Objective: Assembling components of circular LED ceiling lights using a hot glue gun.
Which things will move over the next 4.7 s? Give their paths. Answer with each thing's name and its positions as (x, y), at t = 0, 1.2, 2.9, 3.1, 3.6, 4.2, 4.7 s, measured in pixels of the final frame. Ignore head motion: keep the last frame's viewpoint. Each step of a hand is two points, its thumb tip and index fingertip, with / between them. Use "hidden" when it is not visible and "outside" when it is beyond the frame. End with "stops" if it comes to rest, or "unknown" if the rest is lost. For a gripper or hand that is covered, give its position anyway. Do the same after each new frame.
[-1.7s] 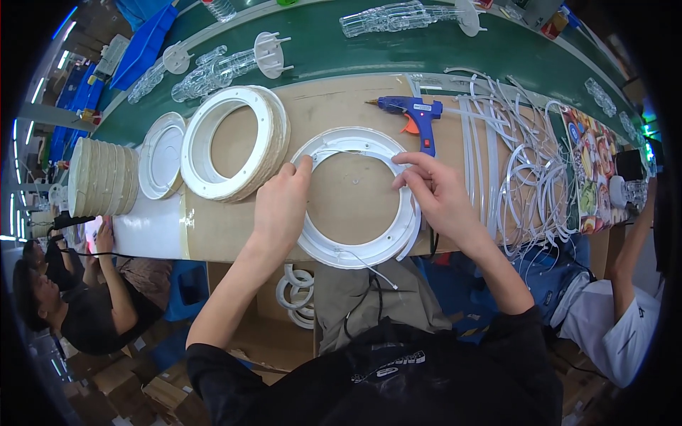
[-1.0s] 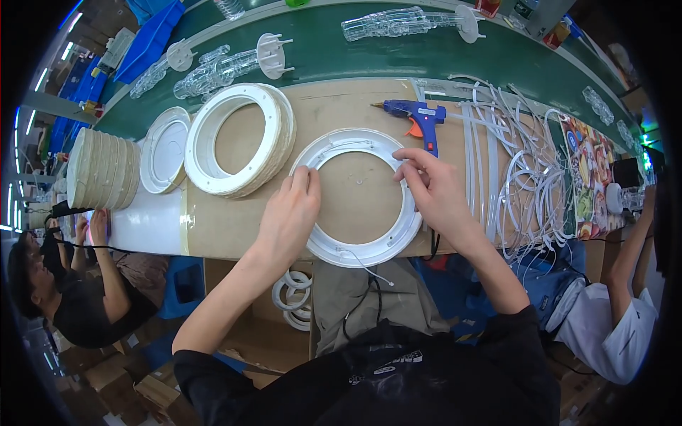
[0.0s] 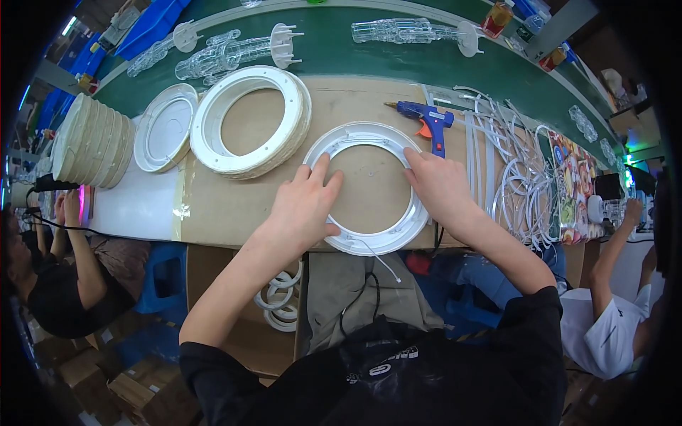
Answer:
blue hot glue gun: (430, 117) (430, 117) (430, 117) (430, 117) (430, 118) (458, 101) (495, 149)
left hand: (330, 229)/(336, 176) (330, 228)/(334, 180) (325, 222)/(331, 179) (325, 220)/(331, 177) (320, 209)/(328, 189) (287, 195)/(287, 181) (342, 217)/(350, 190)
right hand: (411, 173)/(412, 158) (410, 173)/(414, 161) (405, 214)/(398, 179) (404, 214)/(397, 182) (434, 145)/(451, 140) (455, 129)/(451, 130) (488, 178)/(474, 166)

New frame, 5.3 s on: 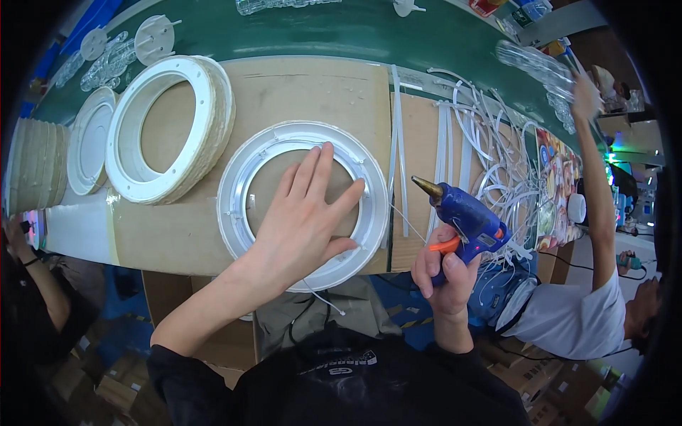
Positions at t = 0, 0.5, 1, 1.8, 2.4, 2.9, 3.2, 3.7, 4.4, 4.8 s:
blue hot glue gun: (471, 222) (471, 217) (465, 219) (454, 222) stops
left hand: (347, 240)/(362, 183) (336, 241)/(364, 182) (337, 214)/(355, 179) (334, 240)/(347, 180) (331, 237)/(342, 155) (330, 237)/(339, 153) (329, 238)/(344, 155) (323, 241)/(348, 159) (324, 244)/(333, 150) (318, 245)/(337, 154)

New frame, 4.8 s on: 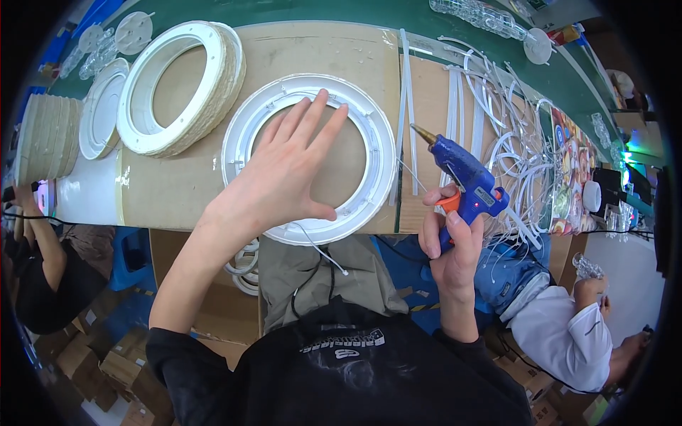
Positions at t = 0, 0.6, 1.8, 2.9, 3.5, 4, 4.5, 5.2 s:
left hand: (324, 202)/(344, 106) (339, 181)/(352, 121) (349, 163)/(352, 109) (345, 158)/(346, 107) (326, 146)/(333, 101) (315, 131)/(329, 90) (353, 177)/(355, 108) (338, 203)/(362, 122)
right hand: (454, 213)/(443, 185) (446, 202)/(440, 175) (446, 199)/(435, 172) (447, 215)/(437, 186) (442, 215)/(433, 184) (441, 214)/(433, 183) (441, 215)/(432, 186) (443, 217)/(430, 191)

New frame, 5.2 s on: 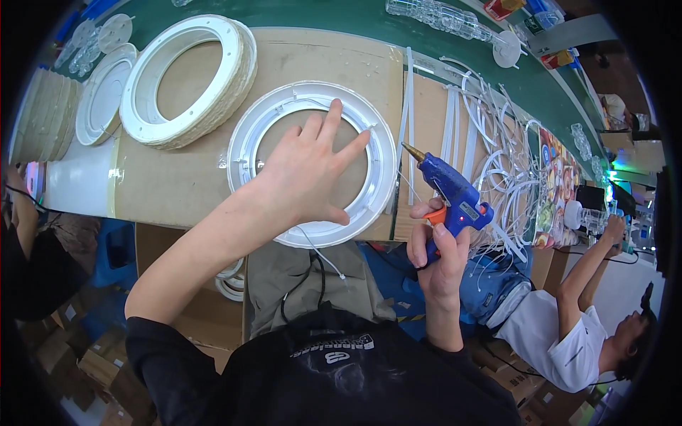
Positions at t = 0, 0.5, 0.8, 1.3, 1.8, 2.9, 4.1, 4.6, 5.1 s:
blue hot glue gun: (455, 195) (455, 195) (455, 194) (454, 194) (447, 195) (446, 200) (470, 215) (469, 218) (465, 208)
left hand: (336, 210)/(365, 133) (337, 211)/(366, 133) (339, 213)/(366, 132) (334, 210)/(377, 147) (335, 216)/(374, 147) (336, 210)/(374, 144) (336, 209)/(366, 113) (335, 213)/(360, 115) (225, 177)/(226, 163)

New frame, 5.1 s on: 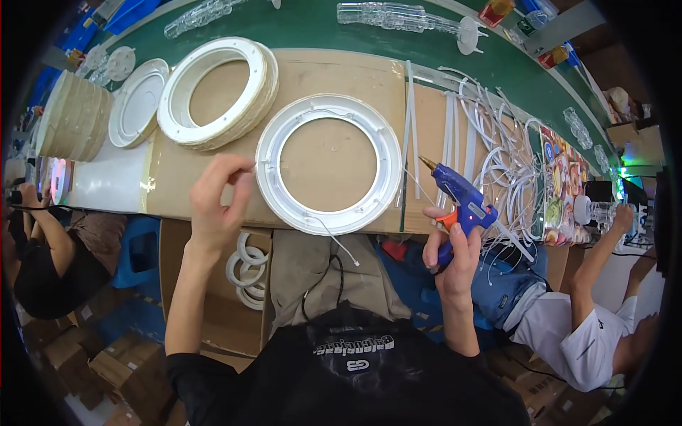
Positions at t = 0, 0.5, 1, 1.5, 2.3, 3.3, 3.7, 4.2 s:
blue hot glue gun: (465, 199) (426, 136) (361, 121) (356, 121) (360, 124) (341, 172) (343, 174) (349, 176)
left hand: (249, 176)/(250, 163) (248, 178)/(246, 176) (253, 188)/(251, 182) (253, 193)/(251, 182) (254, 192)/(252, 181) stops
right hand: (456, 220)/(443, 206) (420, 165)/(409, 147) (349, 138)/(363, 117) (349, 134)/(357, 127) (355, 140)/(360, 131) (332, 185)/(345, 161) (335, 192)/(345, 163) (342, 194)/(351, 166)

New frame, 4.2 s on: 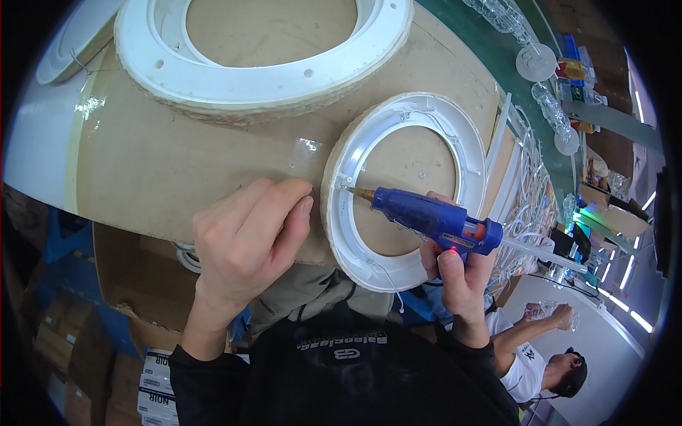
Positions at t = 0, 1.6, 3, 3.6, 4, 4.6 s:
blue hot glue gun: (440, 223) (443, 254) (447, 245) (482, 266) stops
right hand: (439, 255)/(433, 199) (458, 271)/(435, 233) (459, 264)/(440, 236) (482, 287)/(478, 249) stops

